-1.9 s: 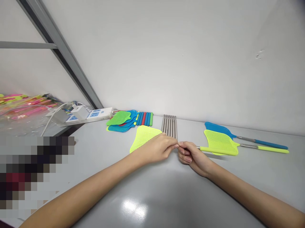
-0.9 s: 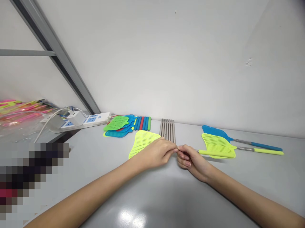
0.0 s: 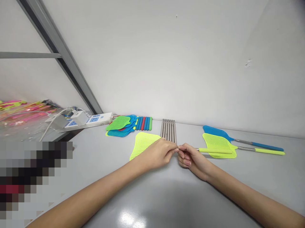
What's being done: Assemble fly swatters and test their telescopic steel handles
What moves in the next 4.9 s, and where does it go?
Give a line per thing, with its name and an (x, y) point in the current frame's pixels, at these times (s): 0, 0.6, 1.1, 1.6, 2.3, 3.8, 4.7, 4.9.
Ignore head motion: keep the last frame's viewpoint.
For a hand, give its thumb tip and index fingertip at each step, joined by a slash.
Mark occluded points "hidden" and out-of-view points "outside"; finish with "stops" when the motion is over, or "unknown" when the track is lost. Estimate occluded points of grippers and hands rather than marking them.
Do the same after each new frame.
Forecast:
left hand: (174, 151)/(173, 158) (174, 150)/(173, 157) (174, 147)/(173, 153) (177, 147)/(175, 145) (171, 147)/(166, 147) (172, 147)/(170, 154) (168, 146)/(165, 153) (170, 145)/(164, 151)

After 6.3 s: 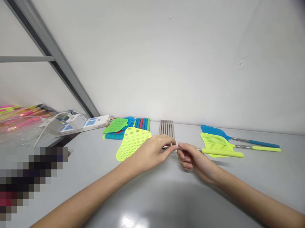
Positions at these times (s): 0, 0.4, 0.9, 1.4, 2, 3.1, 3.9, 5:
left hand: (177, 148)/(177, 150) (174, 148)/(175, 151) (176, 150)/(171, 154) (172, 148)/(164, 154) (170, 148)/(164, 153) (165, 147)/(163, 151) (165, 146)/(161, 150) (163, 145)/(161, 148)
right hand: (179, 143)/(186, 159) (179, 142)/(186, 158) (180, 143)/(187, 158) (178, 144)/(183, 157) (178, 144)/(181, 156) (178, 146)/(184, 156) (181, 144)/(186, 151) (182, 144)/(189, 152)

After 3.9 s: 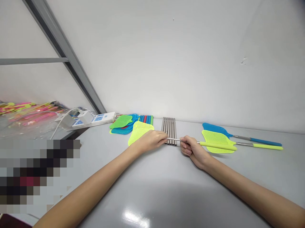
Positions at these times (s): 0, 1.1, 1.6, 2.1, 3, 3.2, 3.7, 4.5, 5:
neon yellow telescopic fly swatter: (178, 140) (179, 139) (178, 139) (177, 138) (177, 138) (177, 139) (173, 131) (182, 138) (183, 138)
left hand: (166, 140)/(163, 144) (165, 139)/(163, 143) (164, 139)/(160, 143) (163, 138)/(160, 142) (160, 137)/(159, 141) (159, 137)/(158, 141) (143, 126)/(141, 134) (157, 135)/(162, 127) (159, 136)/(167, 132)
right hand: (181, 139)/(187, 145) (182, 138)/(190, 146) (182, 139)/(189, 146) (182, 138)/(189, 145) (182, 138)/(189, 146) (183, 138)/(189, 146) (197, 132)/(205, 140) (195, 135)/(203, 142) (194, 135)/(202, 141)

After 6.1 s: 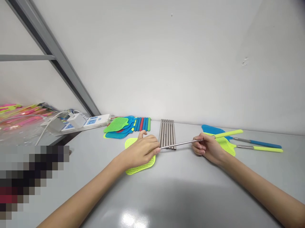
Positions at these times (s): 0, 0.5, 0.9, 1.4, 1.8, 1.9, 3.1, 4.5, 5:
neon yellow telescopic fly swatter: (183, 143) (186, 151) (186, 158) (185, 150) (190, 154) (191, 155) (179, 151) (174, 154) (172, 152)
left hand: (159, 150)/(154, 155) (164, 158)/(160, 167) (167, 162)/(157, 173) (161, 152)/(156, 158) (155, 155)/(159, 161) (154, 157)/(160, 162) (153, 154)/(167, 149) (168, 154)/(166, 157) (166, 153)/(165, 156)
right hand: (196, 138)/(206, 145) (187, 143)/(198, 162) (184, 147)/(198, 170) (184, 144)/(190, 163) (183, 149)/(197, 170) (183, 150)/(197, 170) (183, 146)/(189, 163) (177, 151)/(185, 163) (177, 150)/(187, 162)

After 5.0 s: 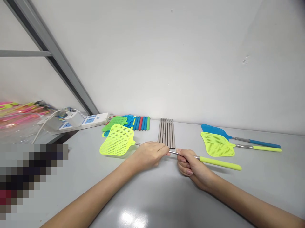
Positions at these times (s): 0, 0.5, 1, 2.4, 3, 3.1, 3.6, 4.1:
neon yellow telescopic fly swatter: (172, 151) (170, 151) (170, 157) (169, 153) (163, 153) (164, 152) (161, 156) (161, 153)
left hand: (165, 153)/(164, 155) (165, 152)/(162, 154) (172, 160)/(170, 161) (168, 155)/(159, 156) (169, 156)/(174, 152) (167, 158)/(179, 152) (174, 158)/(172, 158) (173, 156)/(168, 159)
right hand: (177, 149)/(186, 161) (178, 149)/(187, 162) (175, 153)/(183, 168) (179, 152)/(190, 163) (181, 149)/(189, 164) (181, 149)/(188, 164) (178, 154)/(188, 168) (179, 153)/(191, 164)

